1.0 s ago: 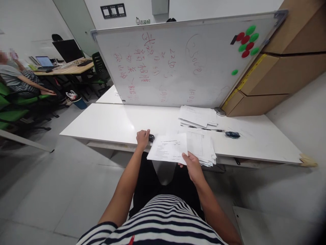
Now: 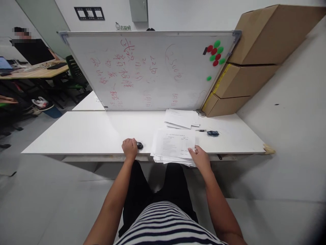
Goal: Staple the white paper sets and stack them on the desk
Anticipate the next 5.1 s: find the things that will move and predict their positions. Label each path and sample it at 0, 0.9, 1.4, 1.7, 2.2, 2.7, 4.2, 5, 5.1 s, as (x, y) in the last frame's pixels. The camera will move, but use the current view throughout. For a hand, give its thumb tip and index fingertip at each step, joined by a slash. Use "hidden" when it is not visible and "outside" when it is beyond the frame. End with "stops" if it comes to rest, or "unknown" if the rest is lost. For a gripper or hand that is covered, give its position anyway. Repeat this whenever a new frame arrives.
white printed paper set: (175, 144) (186, 153) stops
white printed paper set: hidden (179, 116) (180, 117) (180, 117) (180, 117) (180, 118) (164, 139) (216, 145) (239, 156)
white paper sheet: hidden hidden hidden hidden hidden hidden hidden (190, 118) (192, 109)
left hand: (134, 140)/(136, 143) (134, 141)/(136, 144) (134, 140)/(136, 144) (134, 141)/(136, 144) (134, 140)/(136, 143) (134, 140)/(137, 143) (162, 147)/(166, 147) (181, 119)/(179, 122) (178, 107)/(177, 112)
right hand: (189, 150)/(191, 148) (184, 124)/(182, 122) (183, 125)/(184, 122) unknown

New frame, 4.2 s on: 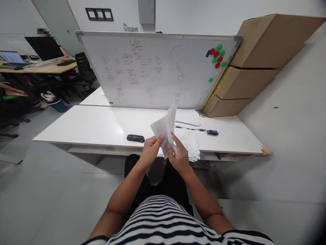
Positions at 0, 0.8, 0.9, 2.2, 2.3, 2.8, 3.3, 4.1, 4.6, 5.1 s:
white printed paper set: (165, 131) (211, 141) (232, 152) (161, 149) (158, 148) (179, 146) (168, 138) (170, 144) (158, 151) (152, 153)
white paper sheet: hidden (187, 114) (191, 107) (182, 117) stops
left hand: (163, 136)/(166, 138) (182, 113)/(179, 117) (180, 104)/(178, 109) (149, 145)/(153, 143) (150, 146)/(154, 144) (165, 144)/(165, 144) (162, 138)/(160, 134) (146, 136)/(148, 135) (137, 133)/(138, 139) (141, 135)/(139, 138)
right hand: (169, 147)/(171, 135) (213, 152)/(212, 148) (242, 162)/(241, 161) (172, 163)/(162, 157) (176, 163)/(166, 154) (193, 149)/(202, 132) (181, 141)/(181, 137) (182, 148)/(182, 144) (167, 153)/(167, 150) (159, 158)/(158, 155)

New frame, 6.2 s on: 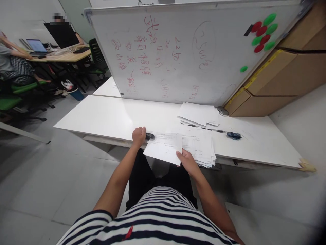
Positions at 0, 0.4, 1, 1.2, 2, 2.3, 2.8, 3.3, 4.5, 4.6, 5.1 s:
white printed paper set: (164, 148) (182, 148) (183, 148) (188, 143) stops
right hand: (176, 151)/(173, 151) (198, 150)/(195, 147) (200, 151)/(196, 148) (203, 147)/(204, 148) (197, 121)/(196, 117) (202, 120)/(201, 119) (199, 117)/(200, 116) (201, 118)/(199, 117) (201, 117)/(200, 117) (202, 117)/(200, 117) (201, 114)/(200, 115)

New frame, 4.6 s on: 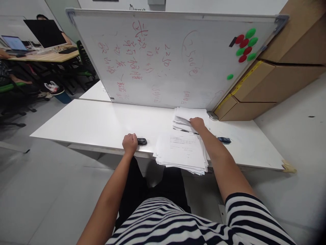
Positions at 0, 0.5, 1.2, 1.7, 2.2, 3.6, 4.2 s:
white printed paper set: (188, 116) (188, 118) (174, 144) (171, 147) (185, 133) (168, 150) (156, 154)
left hand: (134, 135)/(135, 140) (134, 135)/(135, 141) (160, 143)/(163, 136) (157, 144)/(157, 146) (173, 145)/(168, 138) (136, 137)/(137, 143) (139, 136)/(135, 131)
right hand: (193, 123)/(192, 122) (193, 120)/(192, 121) (192, 154)/(187, 148) (179, 167)/(174, 159) (191, 152)/(191, 144) (180, 159)/(178, 158) (167, 160)/(165, 155)

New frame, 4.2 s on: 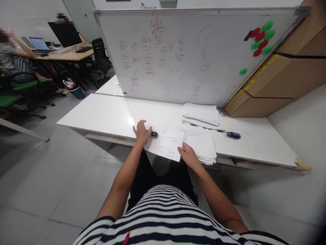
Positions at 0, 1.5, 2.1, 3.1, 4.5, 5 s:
white printed paper set: (165, 144) (192, 141) (191, 143) stops
white printed paper set: hidden hidden hidden (196, 112) (194, 109) (197, 98)
left hand: (151, 125)/(147, 121) (149, 125)/(149, 130) stops
right hand: (178, 147)/(175, 144) (210, 144)/(207, 144) (206, 144)/(216, 137) (197, 116)/(196, 115) (194, 113)/(195, 114) (202, 100)/(201, 102)

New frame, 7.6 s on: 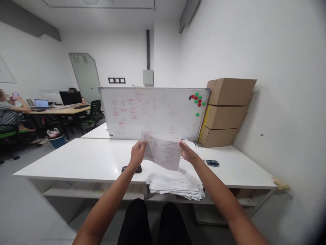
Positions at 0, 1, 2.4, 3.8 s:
white printed paper set: (161, 150) (174, 168) (156, 180) (148, 186)
left hand: (146, 141)/(147, 145) (160, 164)/(149, 151) (131, 169)/(129, 165) (135, 172)/(135, 169)
right hand: (179, 141)/(170, 138) (193, 170)/(192, 173) (167, 187)/(173, 181) (161, 189)/(163, 184)

